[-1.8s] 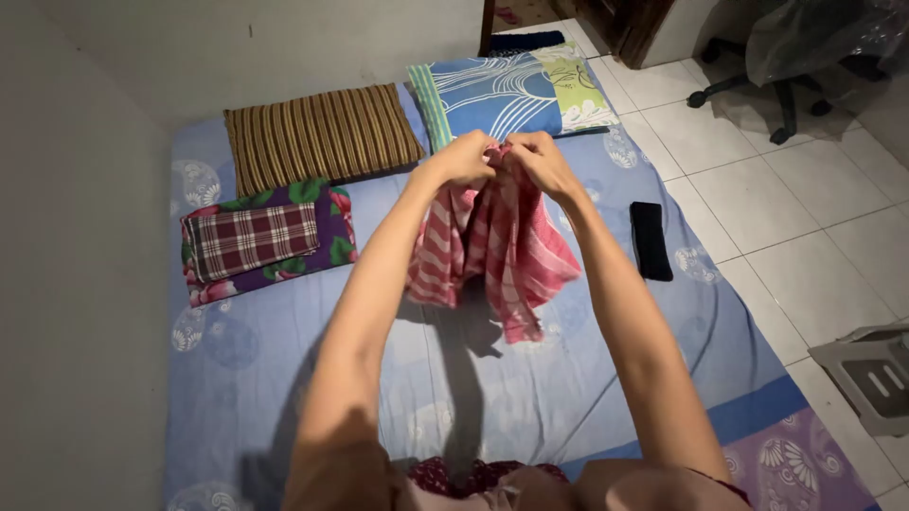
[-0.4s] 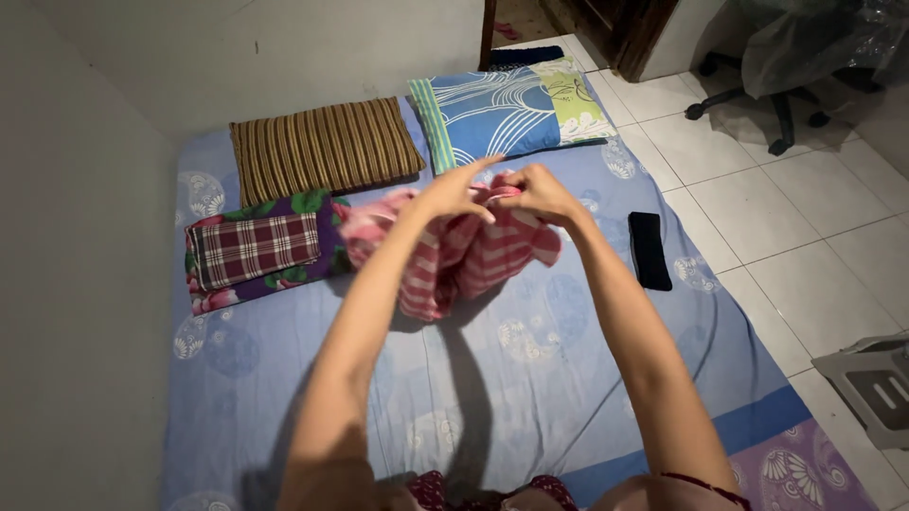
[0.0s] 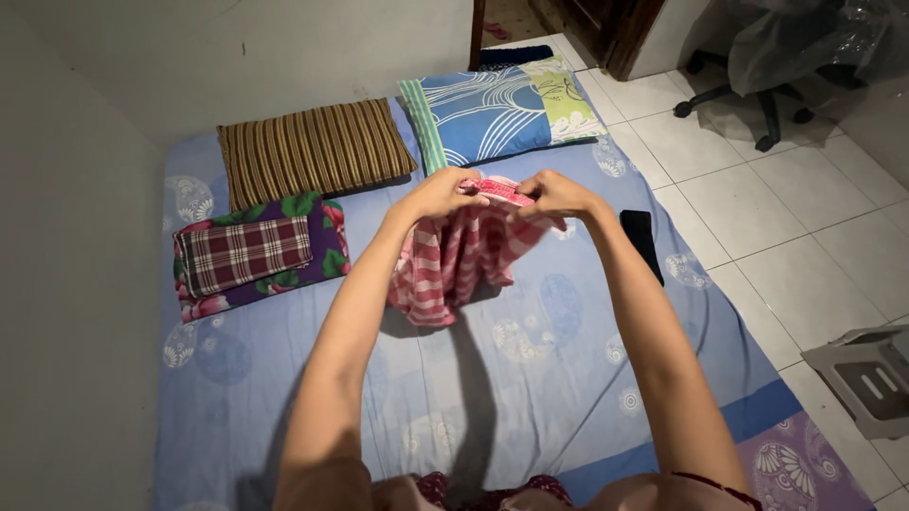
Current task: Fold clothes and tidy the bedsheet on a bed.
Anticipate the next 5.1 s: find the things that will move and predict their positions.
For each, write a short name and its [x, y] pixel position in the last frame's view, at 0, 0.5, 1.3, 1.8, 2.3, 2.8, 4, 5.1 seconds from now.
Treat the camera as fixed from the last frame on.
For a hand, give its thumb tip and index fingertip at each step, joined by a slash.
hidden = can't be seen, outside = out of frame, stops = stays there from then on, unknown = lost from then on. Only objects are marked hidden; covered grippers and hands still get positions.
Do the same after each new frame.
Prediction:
pink and white checked cloth: [462, 248] [466, 241] [477, 235] [479, 237] [484, 260] [482, 250] [491, 244] [495, 225]
left hand: [487, 203]/[483, 188] [471, 196]/[463, 180] [482, 191]/[473, 181] [475, 198]/[479, 177] [339, 170]/[342, 177] [488, 175]/[485, 161] [503, 206]/[506, 179] [471, 219]/[456, 210]
right hand: [514, 221]/[524, 218] [515, 208]/[527, 199] [541, 174]/[551, 172] [537, 172]/[544, 166] [628, 161]/[632, 163] [513, 162]/[522, 157] [526, 159]/[517, 157] [590, 112]/[586, 112]

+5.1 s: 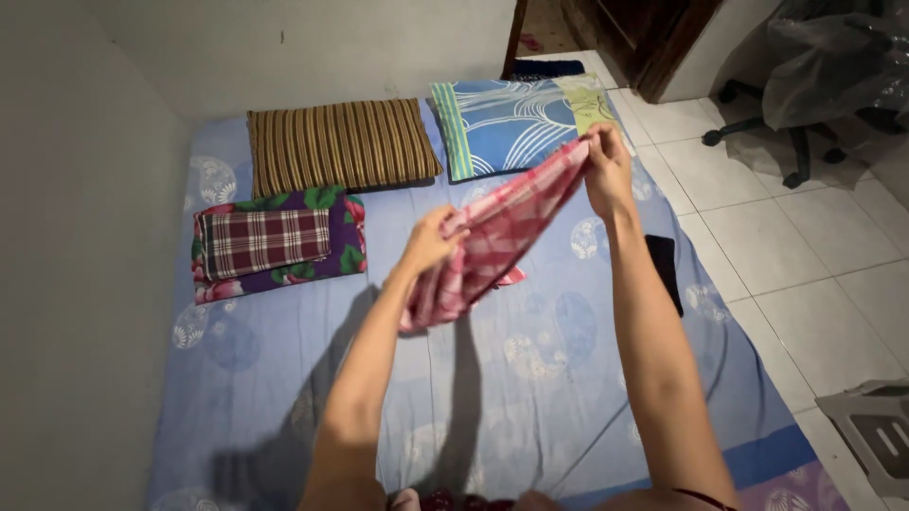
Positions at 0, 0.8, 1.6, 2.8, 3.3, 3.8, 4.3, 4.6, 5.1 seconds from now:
pink and white checked cloth: [490, 238] [508, 230] [506, 255] [548, 230] [490, 213] [476, 213] [508, 74] [477, 193] [489, 248]
left hand: [467, 231]/[452, 220] [491, 219]/[499, 211] [502, 183]/[499, 189] [442, 223]/[438, 214] [336, 134]/[332, 105] [311, 79]/[315, 62] outside [327, 215]/[315, 195] [361, 317]/[362, 314]
right hand: [593, 133]/[589, 133] [575, 113]/[571, 108] [522, 183]/[524, 165] [666, 131]/[659, 119] [630, 165]/[631, 162] [672, 138]/[677, 135] [801, 33]/[788, 29] [646, 224]/[643, 234] [606, 370]/[611, 370]

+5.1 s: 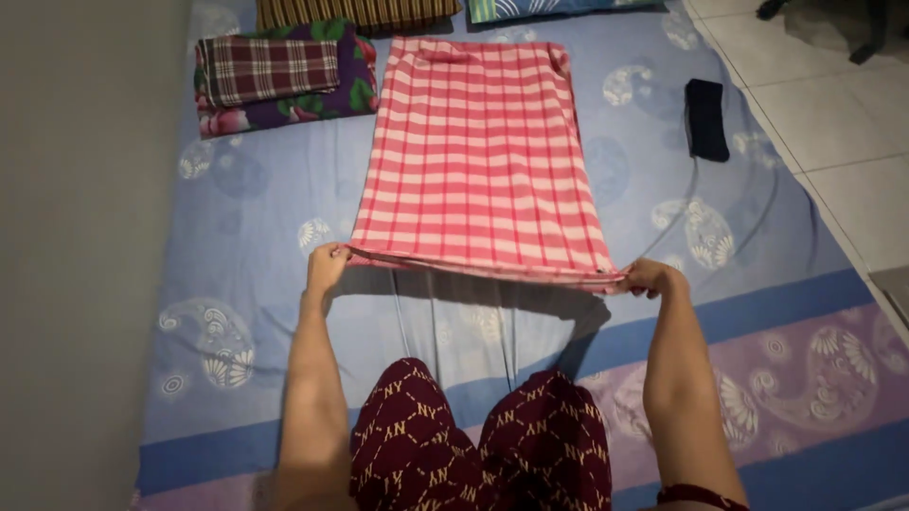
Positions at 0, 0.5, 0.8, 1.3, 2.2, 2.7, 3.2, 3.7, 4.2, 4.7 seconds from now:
pink and white checked cloth: [480, 163] [481, 153] [480, 148] [468, 162] [471, 138] [486, 195] [491, 192] [484, 218] [483, 210] [476, 190]
left hand: [348, 245]/[349, 243] [367, 160]/[364, 155] [364, 148]/[361, 136] [431, 214]/[419, 190] [356, 198]/[375, 185] [363, 173]/[371, 168] [452, 207]/[444, 186] [403, 201]/[404, 172] [454, 191]/[434, 169] [407, 206]/[385, 188]
right hand: [607, 287]/[612, 287] [599, 177]/[598, 174] [594, 151]/[599, 148] [516, 205]/[531, 186] [596, 212]/[573, 194] [618, 209]/[605, 188] [534, 202]/[542, 183] [567, 191]/[561, 176] [501, 196]/[516, 168] [545, 204]/[576, 190]

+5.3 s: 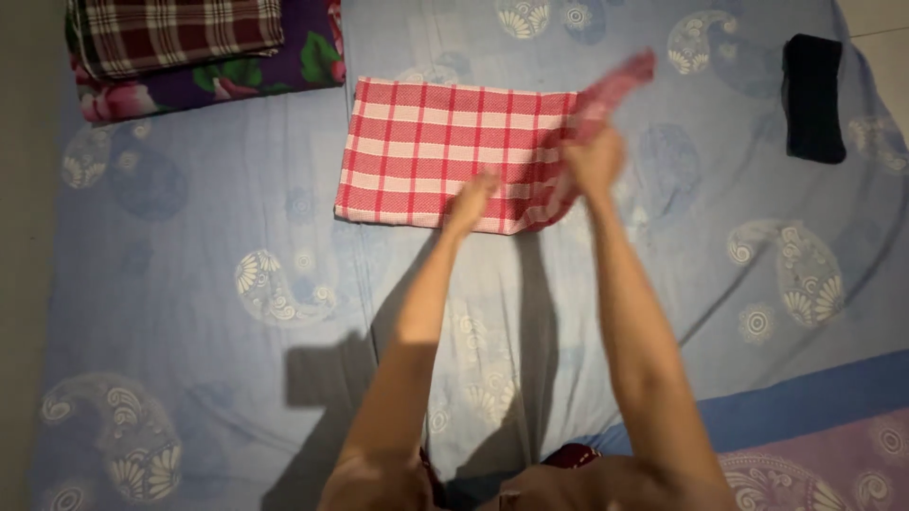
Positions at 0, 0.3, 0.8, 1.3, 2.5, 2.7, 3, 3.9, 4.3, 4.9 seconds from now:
pink and white checked cloth: [483, 153] [444, 147] [447, 138] [449, 126] [461, 126] [465, 124] [465, 118] [395, 66] [275, 87] [218, 57]
left hand: [500, 178]/[503, 180] [437, 159]/[459, 175] [461, 185]/[451, 172] [497, 183]/[489, 151] [429, 148]/[424, 151] [441, 150]/[436, 147] [465, 143]/[471, 145] [319, 76]/[329, 68] [235, 101]/[230, 91] [235, 114]/[180, 94]
right hand: [568, 145]/[590, 123] [455, 206]/[459, 175] [490, 190]/[510, 153] [526, 164]/[557, 150] [466, 175]/[518, 159] [487, 170]/[503, 178] [559, 146]/[519, 159] [493, 67]/[482, 63] [391, 88]/[392, 73] [380, 75]/[395, 49]

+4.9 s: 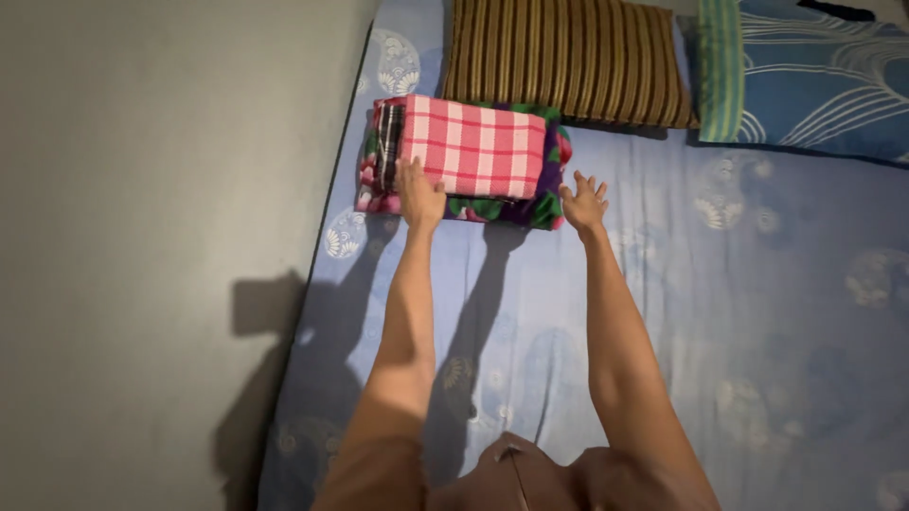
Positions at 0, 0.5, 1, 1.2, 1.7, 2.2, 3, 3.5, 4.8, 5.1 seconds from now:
pink and white checked cloth: [472, 148] [495, 158] stops
small folded black cloth: outside outside outside outside outside outside outside outside [558, 146] [558, 146]
left hand: [440, 180]/[409, 155] [577, 173]/[560, 136] [777, 212]/[767, 169] [836, 223]/[830, 180] [904, 217]/[903, 174] [884, 212]/[888, 175] [798, 268]/[795, 233] [739, 220]/[702, 200] [492, 191]/[464, 183] [551, 156]/[546, 110]
right hand: [562, 186]/[579, 169] [661, 195]/[686, 178] [867, 264]/[898, 248] outside outside outside [808, 345]/[852, 324] [864, 267]/[863, 251] [601, 217]/[628, 172] [668, 184]/[695, 151]

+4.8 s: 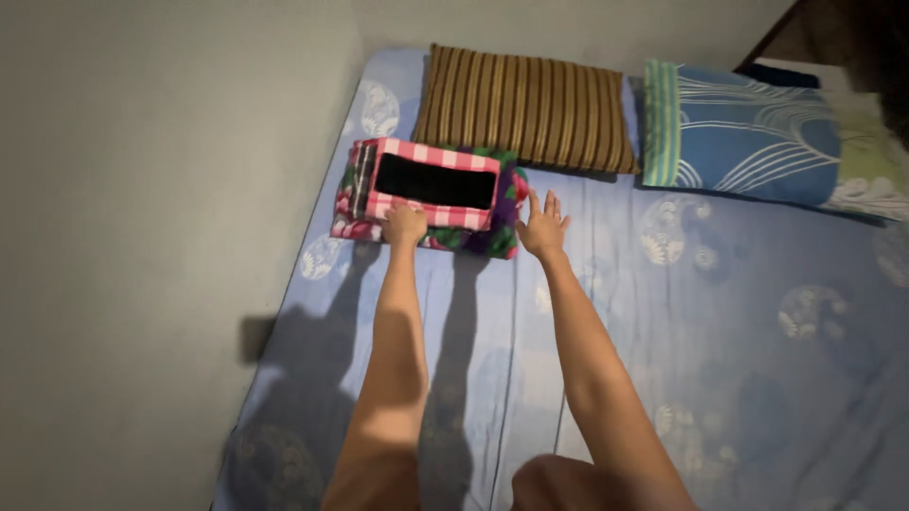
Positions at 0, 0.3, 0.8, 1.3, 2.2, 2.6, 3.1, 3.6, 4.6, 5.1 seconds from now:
left hand: [425, 204]/[404, 199] [467, 173]/[459, 137] [575, 128]/[571, 89] [591, 158]/[584, 117] [514, 257]/[502, 217] [517, 358]/[496, 320] [520, 355]/[497, 320] [477, 376]/[460, 349] [626, 487]/[610, 448] outside
right hand: [515, 222]/[533, 184] [564, 192]/[584, 165] [669, 162]/[698, 144] [720, 191]/[749, 170] [621, 260]/[644, 240] [567, 344]/[588, 323] [643, 380]/[671, 359] [698, 459]/[732, 439] outside outside

